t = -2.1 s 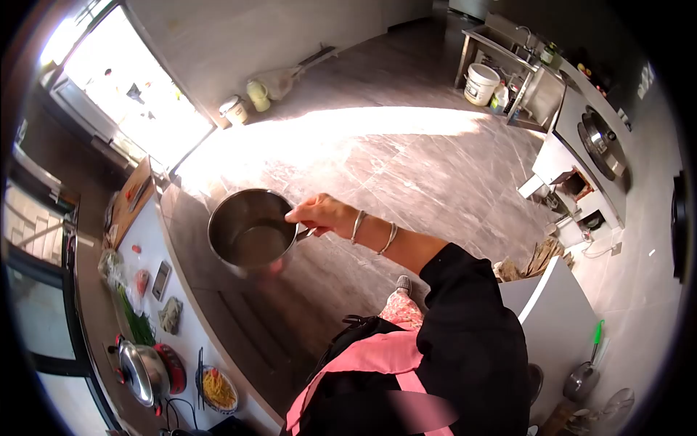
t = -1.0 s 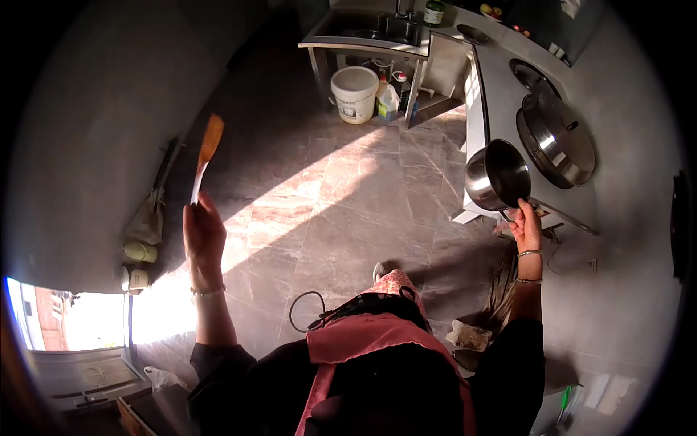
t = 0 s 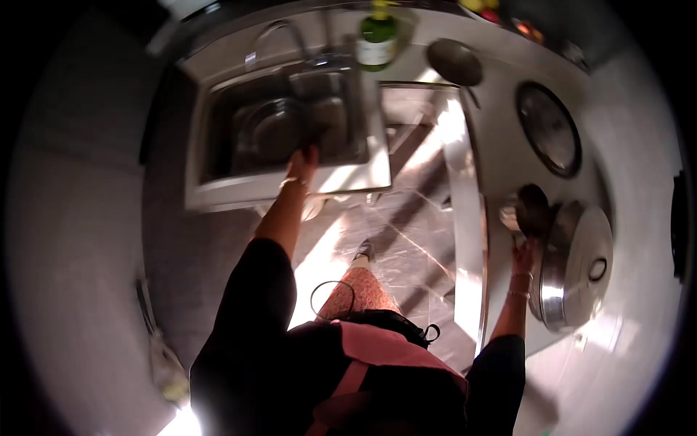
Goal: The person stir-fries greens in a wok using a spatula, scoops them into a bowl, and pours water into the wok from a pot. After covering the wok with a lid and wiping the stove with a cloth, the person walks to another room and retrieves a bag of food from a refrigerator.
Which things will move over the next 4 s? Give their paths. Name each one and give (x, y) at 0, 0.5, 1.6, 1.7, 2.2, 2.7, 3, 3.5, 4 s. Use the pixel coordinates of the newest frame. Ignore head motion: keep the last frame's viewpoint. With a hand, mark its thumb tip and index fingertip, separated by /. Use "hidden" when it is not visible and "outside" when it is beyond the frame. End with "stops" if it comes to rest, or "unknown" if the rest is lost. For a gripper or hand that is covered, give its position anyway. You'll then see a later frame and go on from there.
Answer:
small steel saucepan: (525, 210) (528, 181) hidden hidden hidden hidden hidden hidden hidden
left hand: (312, 150)/(305, 155) (323, 147)/(314, 142) (461, 428)/(458, 429) outside outside outside outside outside outside
right hand: (533, 235)/(529, 244) (526, 208)/(523, 209) outside outside outside outside outside outside outside

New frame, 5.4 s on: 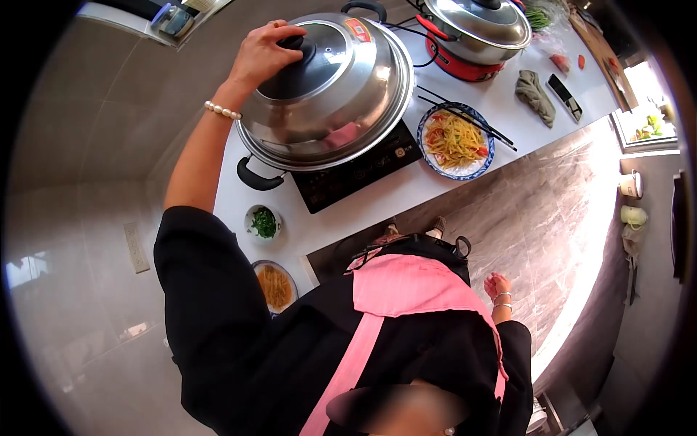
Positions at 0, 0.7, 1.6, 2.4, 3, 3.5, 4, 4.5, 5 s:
domed steel wok lid: (325, 89) (321, 71) (294, 90) (300, 94) (297, 99) (310, 104) (306, 107) (312, 100) (314, 104)
grey-green cloth: (535, 96) (535, 96) (418, 156) (316, 201) (340, 215) (315, 222) (403, 177) (402, 173) (403, 169)
left hand: (296, 50)/(302, 31) (263, 34)/(264, 17) (226, 42)/(224, 28) (217, 58)/(211, 43) (213, 62)/(207, 45) (242, 55)/(236, 38) (283, 60)/(286, 39) (290, 57)/(294, 39) (238, 68)/(236, 48)
right hand: (494, 274)/(492, 270) (539, 121)/(548, 106) (429, 163)/(440, 131) (333, 207)/(305, 178) (353, 216)/(331, 202) (335, 220)/(309, 215) (415, 177)/(407, 150) (413, 172)/(403, 146) (413, 164)/(404, 140)

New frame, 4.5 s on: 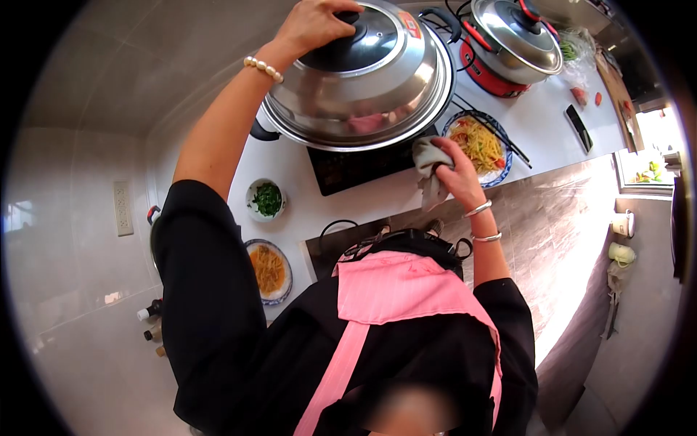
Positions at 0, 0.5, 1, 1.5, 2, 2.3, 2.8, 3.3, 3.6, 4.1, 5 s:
domed steel wok lid: (357, 74) (358, 79) (351, 78) (327, 70) (332, 72) (315, 83) (315, 83) (322, 77) (329, 98) stops
black wok: hidden hidden (358, 111) (337, 111) (330, 117) (314, 129) (314, 129) (312, 124) hidden hidden hidden
grey-green cloth: (430, 167) (432, 162) (440, 156) (448, 128) (426, 145) (394, 163) (313, 150) (388, 178) (421, 151) (331, 195) (424, 188)
left hand: (350, 25)/(357, 9) (290, 23)/(292, 3) (252, 92)/(254, 84) (247, 87)/(251, 80) (233, 99)/(236, 90) (285, 152)/(290, 145) (239, 102)/(240, 96) (245, 100)/(246, 93) (281, 167)/(293, 170) (334, 193)/(349, 187) (342, 198)/(352, 195)
right hand: (441, 168)/(435, 141) (442, 160)/(437, 136) (440, 130)/(431, 123) (433, 109)/(428, 105) (421, 149)/(413, 122) (388, 167)/(377, 144) (315, 165)/(306, 139) (383, 184)/(380, 150) (419, 152)/(413, 129) (345, 187)/(321, 182) (435, 186)/(426, 142)

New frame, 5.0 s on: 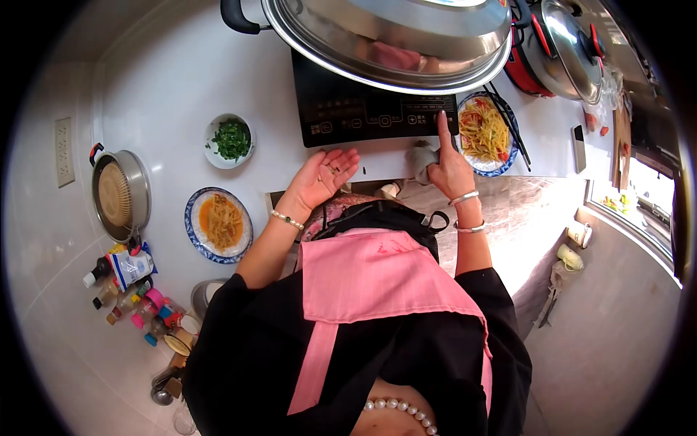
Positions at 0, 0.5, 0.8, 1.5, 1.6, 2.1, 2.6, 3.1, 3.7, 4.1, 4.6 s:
grey-green cloth: (424, 160) (361, 175) (353, 176) (375, 172) (375, 171) (407, 162) (386, 211) (572, 157) (568, 148) stops
left hand: (326, 151)/(340, 151) (314, 160)/(329, 164) (313, 162)/(328, 165) (343, 177)/(358, 186) (351, 182)/(365, 191) (360, 174)/(371, 183) (358, 186)/(370, 191) (495, 211)/(501, 222) (583, 236)/(584, 237) (621, 240)/(623, 238) (640, 217)/(641, 219)
right hand: (441, 166)/(446, 116) (364, 166)/(339, 125) (352, 165)/(332, 128) (386, 166)/(360, 123) (387, 164)/(360, 122) (418, 176)/(403, 149) (416, 220)/(402, 204) (589, 207)/(604, 196) (580, 263)/(580, 258) (531, 291)/(529, 290) (599, 247)/(598, 245)

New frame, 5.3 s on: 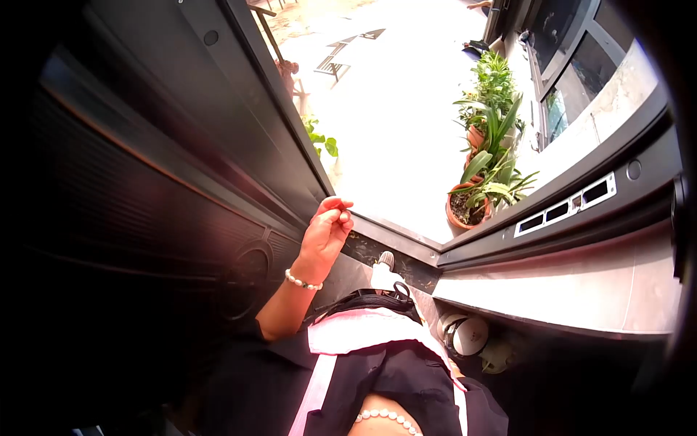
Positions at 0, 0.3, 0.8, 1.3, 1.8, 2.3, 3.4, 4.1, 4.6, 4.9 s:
left hand: (337, 211)/(337, 203) (336, 42)/(340, 37) (327, 6)/(327, 6) (329, 30)/(326, 29) (327, 19)/(323, 20) (328, 20)/(325, 23) (314, 29)/(314, 31) outside (272, 20)/(272, 21) (260, 24)/(260, 25)
right hand: (440, 354)/(437, 356) (447, 197)/(445, 196) (456, 122)/(454, 123) (434, 55)/(433, 57) (401, 20)/(401, 22) (379, 4)/(379, 6) (347, 11)/(347, 12) outside (300, 12)/(299, 13) (309, 23)/(308, 24)

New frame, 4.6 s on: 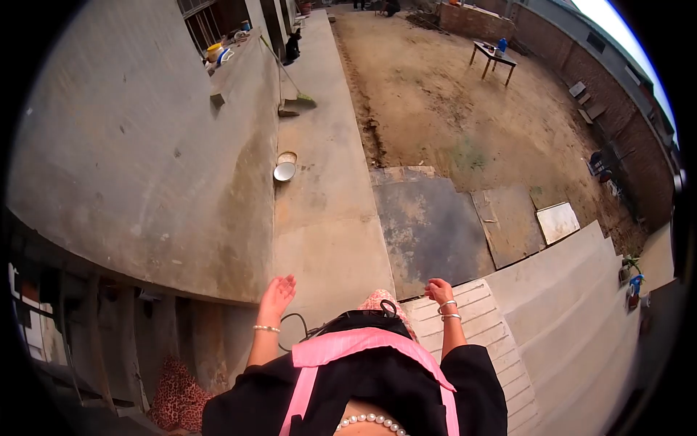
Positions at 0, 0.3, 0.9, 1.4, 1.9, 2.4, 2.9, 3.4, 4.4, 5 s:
brown mesh curtain panel: hidden hidden hidden (261, 5) (261, 5) (261, 5) (261, 5) (231, 12) hidden hidden
brown mesh curtain panel: hidden hidden hidden (269, 8) (269, 8) (269, 8) (269, 8) (247, 6) hidden hidden
red-brown wooden door: hidden hidden hidden hidden hidden hidden hidden (229, 16) (193, 24) hidden
left hand: (274, 277)/(278, 276) (282, 200)/(284, 199) (271, 163)/(273, 166) (294, 86)/(295, 88) (293, 71)/(294, 73) (290, 29)/(290, 30) (264, 13)/(264, 13) (233, 17)/(233, 17) (196, 16)/(193, 16) (150, 43)/(148, 43)
right hand: (430, 284)/(428, 281) (428, 301)/(423, 301) (376, 128)/(375, 128) (377, 131)/(373, 130) (353, 51)/(353, 52) (351, 45)/(350, 44) (277, 12)/(275, 13) (238, 17)/(233, 18) (190, 16)/(187, 15) (146, 46)/(145, 45)

